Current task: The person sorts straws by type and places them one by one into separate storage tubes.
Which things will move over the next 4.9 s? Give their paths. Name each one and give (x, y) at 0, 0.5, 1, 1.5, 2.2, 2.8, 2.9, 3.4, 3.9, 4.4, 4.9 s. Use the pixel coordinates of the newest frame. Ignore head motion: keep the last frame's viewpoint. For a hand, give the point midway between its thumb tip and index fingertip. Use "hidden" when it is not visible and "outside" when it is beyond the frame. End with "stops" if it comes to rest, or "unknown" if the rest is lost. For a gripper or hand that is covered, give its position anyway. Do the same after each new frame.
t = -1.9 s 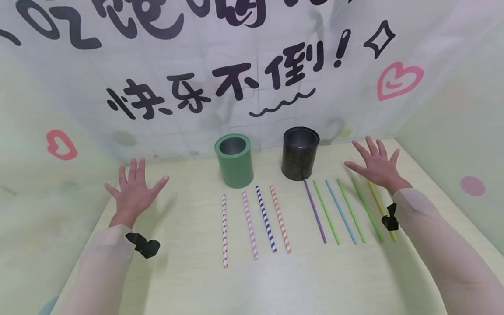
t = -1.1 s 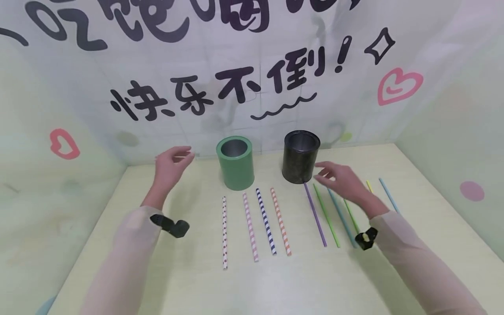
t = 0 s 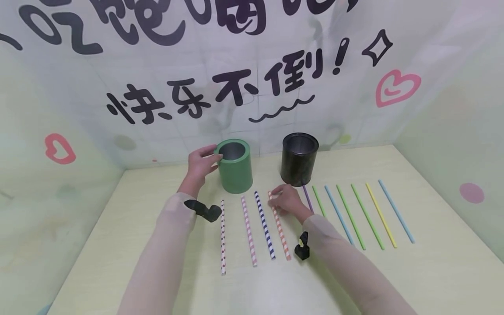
orange and white striped straw: (280, 225) (281, 225) (278, 200) (259, 164) (232, 116) (230, 136) (231, 138) (226, 144) stops
right hand: (263, 199) (266, 199) (261, 174) (242, 136) (222, 87) (221, 119) (221, 123) (218, 136) (219, 139) (219, 138) (222, 134)

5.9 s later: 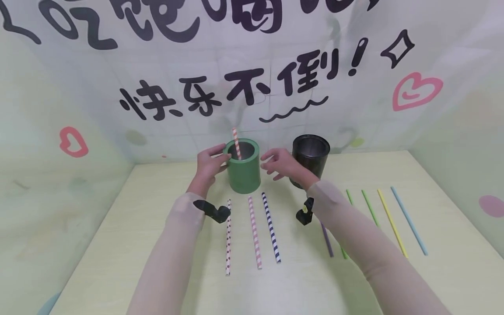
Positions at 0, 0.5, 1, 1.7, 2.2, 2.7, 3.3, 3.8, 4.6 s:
navy and white striped straw: (271, 227) (271, 227) (272, 228) (273, 228) (275, 226) (273, 209) (271, 177) (260, 152) (245, 114)
right hand: (254, 163) (257, 187) (257, 194) (257, 196) (257, 195) (255, 177) (254, 145) (242, 117) (232, 76)

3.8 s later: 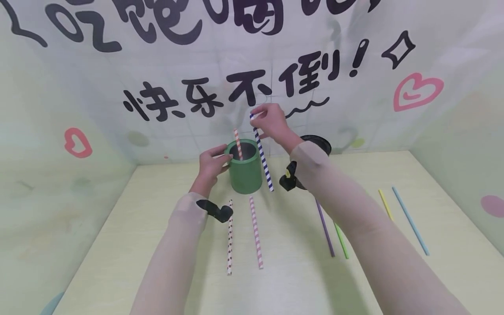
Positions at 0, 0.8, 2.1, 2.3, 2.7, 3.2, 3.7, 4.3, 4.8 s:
navy and white striped straw: (261, 152) (247, 115) (242, 142) stops
right hand: (244, 118) (234, 78) (232, 127) (231, 130) (233, 132) (234, 132) (237, 130) (238, 136) (241, 160)

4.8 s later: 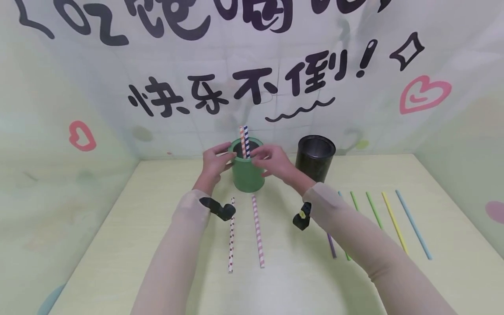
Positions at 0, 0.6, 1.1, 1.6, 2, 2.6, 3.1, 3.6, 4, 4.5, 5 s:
pink and white striped straw: (258, 230) (258, 230) (258, 230) (258, 231) (259, 231) (262, 231) (264, 223) (269, 200) (273, 182) (269, 155) (262, 122)
right hand: (245, 158) (250, 191) (249, 198) (246, 197) (247, 199) (248, 199) (251, 189) (258, 164) (262, 146) (262, 117) (257, 83)

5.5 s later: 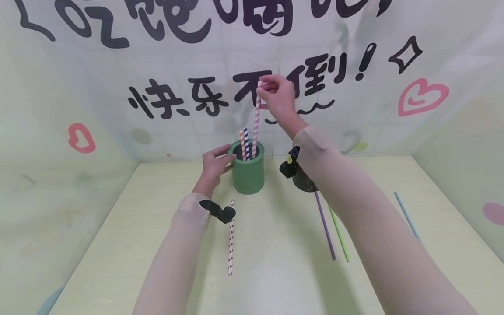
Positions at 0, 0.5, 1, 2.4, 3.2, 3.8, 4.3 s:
pink and white striped straw: (257, 120) (256, 134) (252, 142) stops
right hand: (251, 85) (247, 111) (244, 128) (245, 132) (240, 162) (232, 193) (229, 198)

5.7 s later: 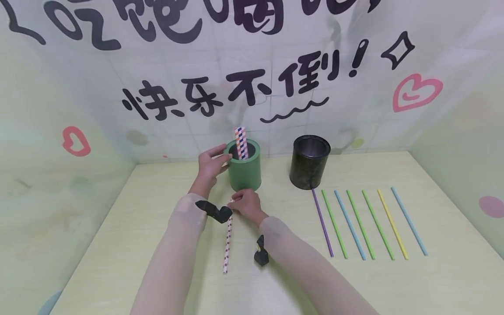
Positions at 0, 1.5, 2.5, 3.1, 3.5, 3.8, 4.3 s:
white straw with red dots: (228, 236) (244, 225) (261, 171) (258, 127) (249, 117) (251, 126) (252, 137)
right hand: (223, 202) (234, 189) (253, 136) (255, 90) (243, 82) (243, 97) (243, 120)

